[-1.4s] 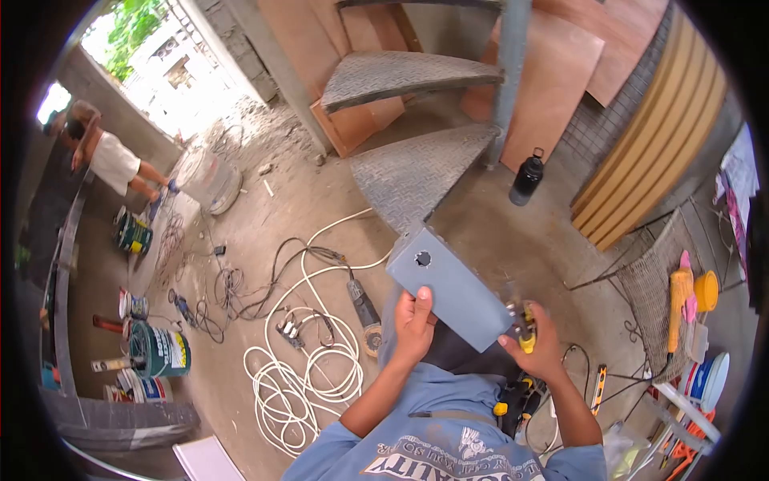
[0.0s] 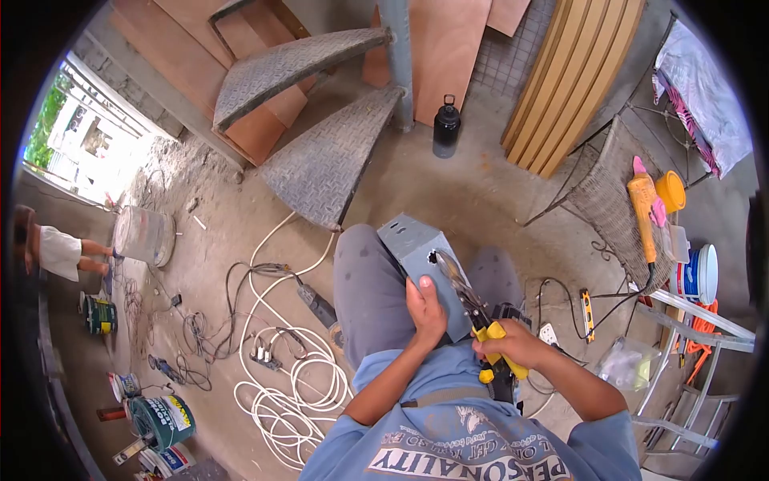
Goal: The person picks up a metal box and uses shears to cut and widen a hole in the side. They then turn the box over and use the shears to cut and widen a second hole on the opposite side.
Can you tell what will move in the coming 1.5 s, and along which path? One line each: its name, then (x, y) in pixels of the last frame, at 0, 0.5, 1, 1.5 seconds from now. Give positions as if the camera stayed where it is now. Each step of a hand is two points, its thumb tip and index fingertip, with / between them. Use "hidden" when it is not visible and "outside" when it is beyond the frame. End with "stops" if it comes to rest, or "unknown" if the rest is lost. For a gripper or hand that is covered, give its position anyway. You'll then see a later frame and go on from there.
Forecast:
yellow-handled metal shears: (479, 315) (482, 306) (474, 271) (469, 268)
left hand: (424, 279)/(428, 267) (426, 271)/(432, 263) (416, 238)/(423, 245) (413, 238)/(418, 244)
right hand: (475, 349)/(477, 344) (475, 331)/(484, 336) (465, 289)/(476, 295) (462, 283)/(470, 290)

